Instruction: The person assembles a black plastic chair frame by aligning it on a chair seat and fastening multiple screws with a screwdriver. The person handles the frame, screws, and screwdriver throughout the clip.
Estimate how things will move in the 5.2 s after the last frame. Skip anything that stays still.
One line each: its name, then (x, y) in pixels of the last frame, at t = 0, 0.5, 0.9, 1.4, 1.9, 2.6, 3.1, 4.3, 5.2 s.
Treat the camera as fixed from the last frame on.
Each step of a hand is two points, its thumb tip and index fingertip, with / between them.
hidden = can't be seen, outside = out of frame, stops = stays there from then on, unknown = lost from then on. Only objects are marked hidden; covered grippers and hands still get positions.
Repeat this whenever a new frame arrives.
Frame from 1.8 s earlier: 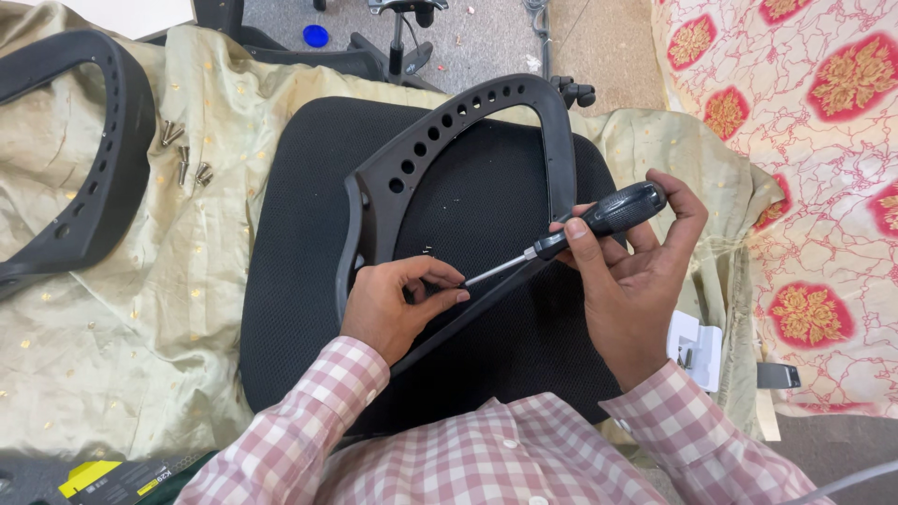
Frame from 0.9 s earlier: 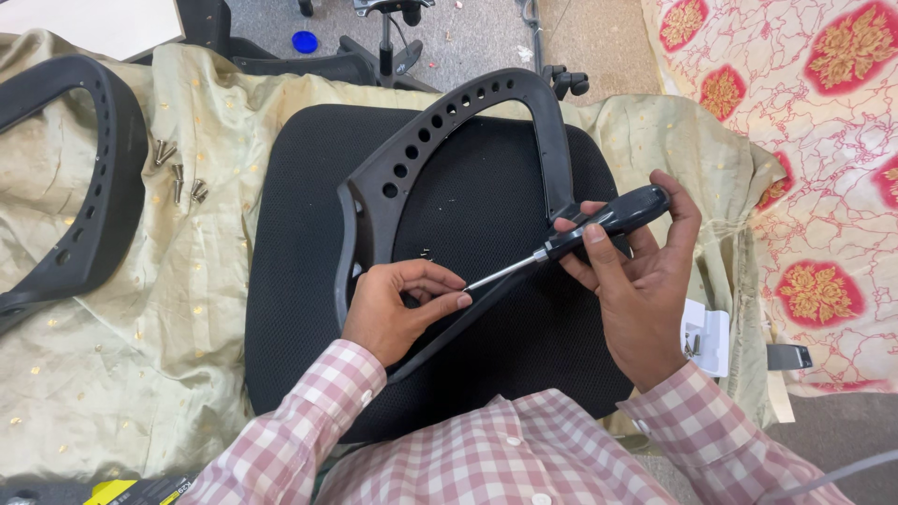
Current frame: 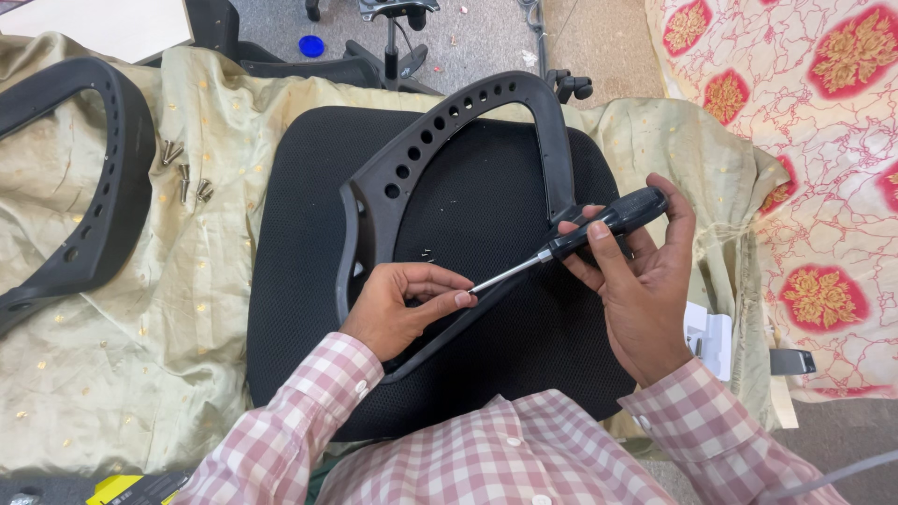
black-handled screwdriver: (570, 243) (565, 245) (554, 241) (511, 198) (509, 150) (495, 146) (449, 142) (431, 137) (428, 138)
small dark screw: (470, 292) (467, 303) (463, 301) (443, 254) (430, 201) (423, 200) (403, 198) (406, 190) (407, 189)
left hand: (466, 300)/(471, 292) (467, 315)/(476, 298) (465, 314)/(472, 294) (446, 265)/(446, 244) (404, 171)/(374, 148) (414, 186)/(402, 189) (411, 187)/(399, 189) (410, 184)/(403, 189) (409, 181)/(406, 185)
right hand: (598, 231)/(647, 179) (578, 234)/(642, 172) (555, 228)/(627, 161) (511, 209)/(589, 120) (507, 156)/(588, 76) (492, 157)/(563, 83) (452, 155)/(494, 85) (419, 129)/(445, 98) (416, 169)/(439, 113)

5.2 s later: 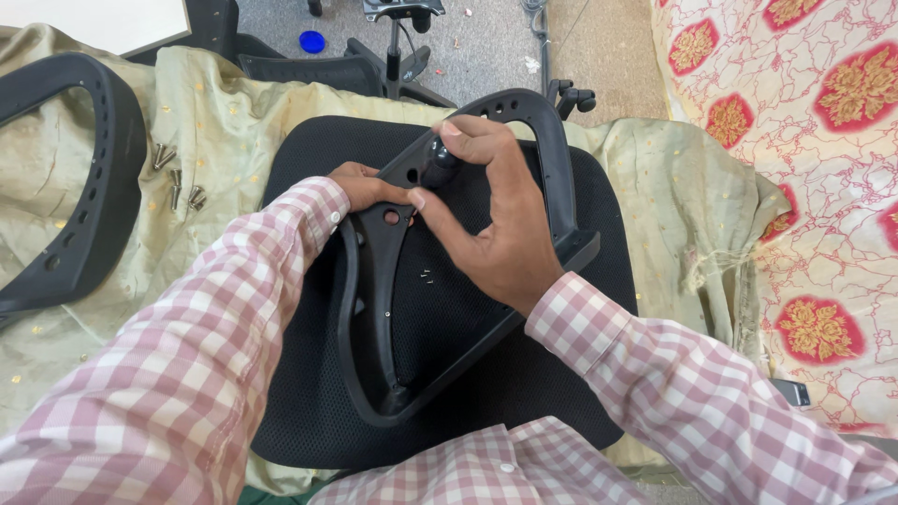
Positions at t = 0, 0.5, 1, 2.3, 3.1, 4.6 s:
black-handled screwdriver: (435, 170) (428, 172) (429, 178) (446, 173) (443, 186) (466, 195)
right hand: (421, 199)/(448, 147) (423, 200)/(451, 137) (412, 207)/(446, 141) (425, 203)/(460, 134) (444, 192)/(445, 142) (453, 157)/(491, 155)

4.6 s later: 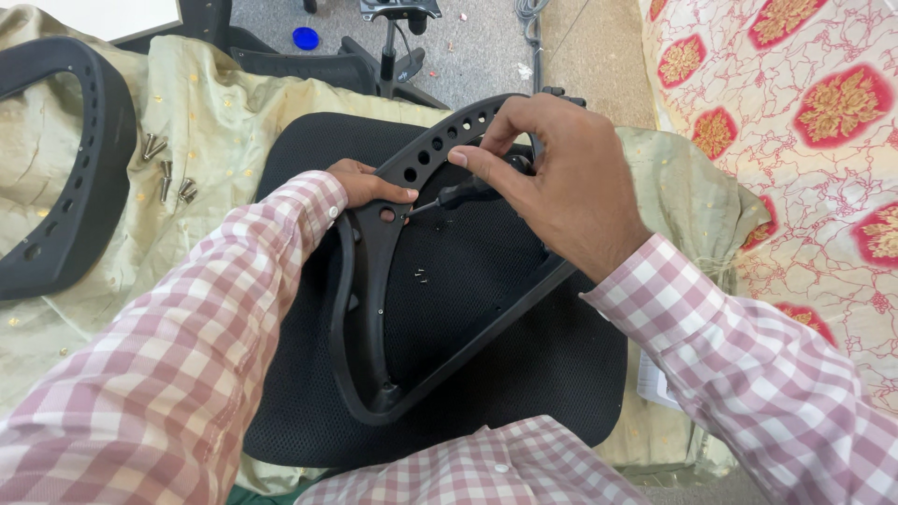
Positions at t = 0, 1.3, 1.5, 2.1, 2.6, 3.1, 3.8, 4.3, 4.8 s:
black-handled screwdriver: (466, 192) (452, 188) (480, 199) (485, 221) (564, 175) (603, 163) (596, 167) (581, 173) (550, 149)
black plastic chair frame with holes: (379, 233) (377, 233) (371, 229) (374, 230) (380, 237) (385, 271) (385, 271) (385, 271) (381, 239)
small dark screw: (420, 271) (420, 271) (420, 271) (419, 252) (456, 192) (481, 176) (476, 178) (469, 181) (462, 161)
left hand: (413, 196)/(400, 197) (410, 195)/(397, 197) (406, 195)/(397, 200) (407, 193)/(398, 196) (430, 210)/(428, 154) (481, 189)/(476, 175) (478, 190)/(468, 178) (471, 196)/(461, 185) (452, 161)/(425, 124)
right hand: (455, 154)/(493, 153) (461, 188)/(482, 154) (492, 205)/(510, 168) (504, 228)/(521, 194) (600, 172)/(622, 150) (655, 155)/(669, 140) (654, 154)/(663, 152) (621, 176)/(643, 146) (578, 156)/(606, 118)

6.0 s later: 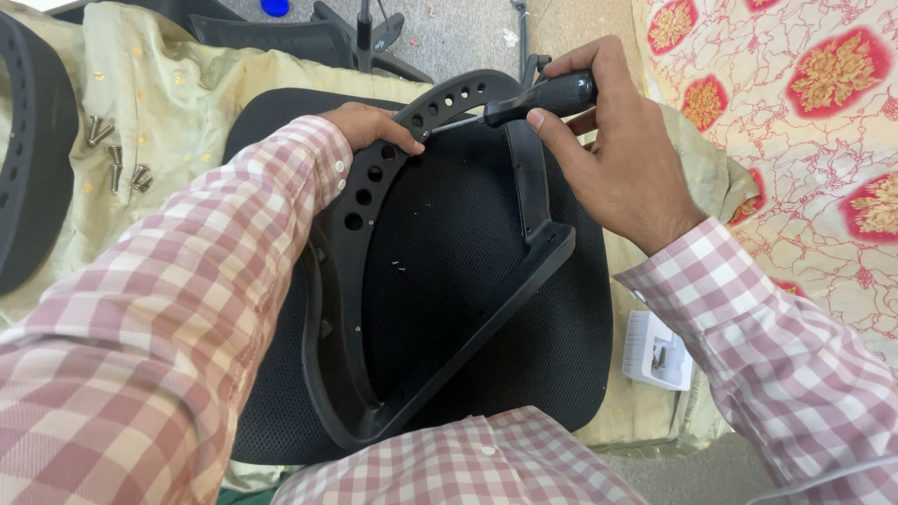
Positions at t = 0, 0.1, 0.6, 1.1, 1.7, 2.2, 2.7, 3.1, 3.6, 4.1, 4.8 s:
black-handled screwdriver: (511, 111) (506, 108) (499, 105) (491, 105) (496, 102) (494, 104) (490, 101) (499, 104) (490, 102) (460, 88) (468, 97)
right hand: (537, 117)/(565, 71) (533, 115)/(560, 69) (522, 115)/(538, 64) (524, 69)/(554, 56) (530, 69)/(552, 37) (506, 50)/(539, 61) (506, 114)/(521, 78) (516, 107)/(540, 76) (505, 104)/(504, 79) (471, 96)/(486, 63) (488, 93)/(484, 73)

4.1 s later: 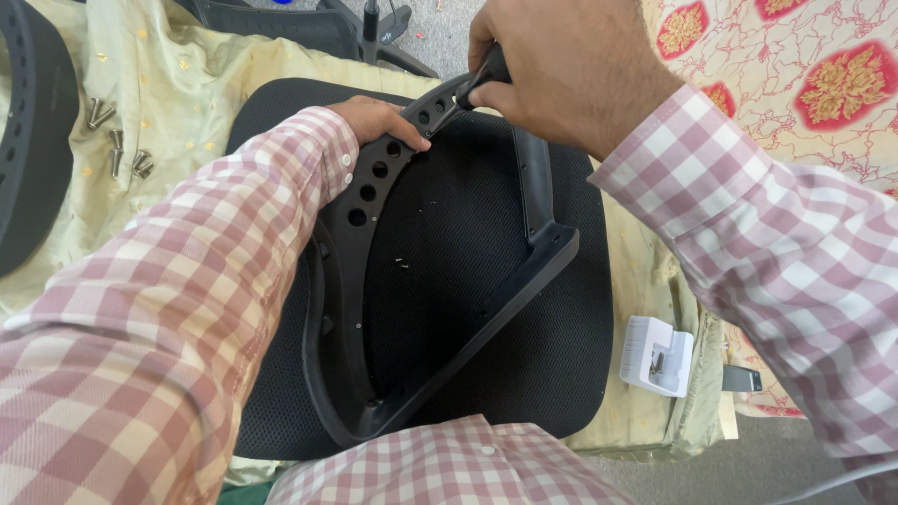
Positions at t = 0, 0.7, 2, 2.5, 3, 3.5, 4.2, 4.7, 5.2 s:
black-handled screwdriver: (471, 90) (478, 98) (466, 119) (444, 130) (454, 133) (480, 137) (472, 264) (475, 255) (552, 205)
small dark screw: (398, 261) (398, 261) (398, 261) (398, 261) (398, 261) (398, 261) (392, 244) (390, 230) (470, 147)
left hand: (423, 146)/(420, 138) (423, 145)/(420, 139) (423, 147)/(420, 141) (422, 148)/(422, 140) (422, 148)/(419, 142) (420, 146)/(419, 141) (418, 145)/(417, 134) (417, 147)/(413, 125) (427, 117)/(438, 103)
right hand: (483, 97)/(498, 65) (499, 95)/(495, 75) (489, 107)/(494, 75) (482, 140)/(497, 108) (473, 142)/(497, 112) (457, 119)/(503, 160) (447, 264)/(480, 272) (453, 257)/(490, 277) (537, 191)/(554, 244)

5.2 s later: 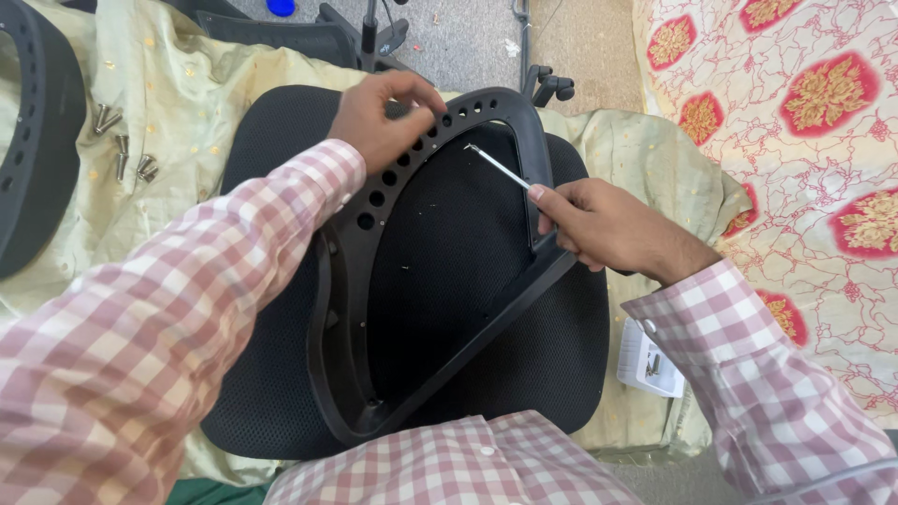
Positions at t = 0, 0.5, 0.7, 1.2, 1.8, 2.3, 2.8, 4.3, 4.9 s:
black-handled screwdriver: (550, 201) (564, 243) (575, 254) (580, 257) (604, 254) (620, 232) (608, 226) (613, 243) (607, 247)
small dark screw: (469, 146) (489, 186) (502, 186) (503, 192) (504, 219) (509, 226) (501, 223) (500, 230) (497, 234)
left hand: (426, 117)/(437, 103) (483, 191)/(485, 185) (493, 189)/(499, 187) (498, 197)/(499, 199) (499, 214)/(503, 218) (504, 228)/(506, 229) (498, 230)/(498, 226) (495, 238)/(497, 236) (485, 236)/(491, 237)
right hand: (535, 187)/(553, 239) (550, 230)/(565, 278) (563, 243)/(568, 289) (572, 266)/(564, 279) (611, 285)/(595, 245) (638, 227)/(653, 229) (639, 211)/(647, 231) (663, 190)/(658, 244) (632, 230)/(651, 256)

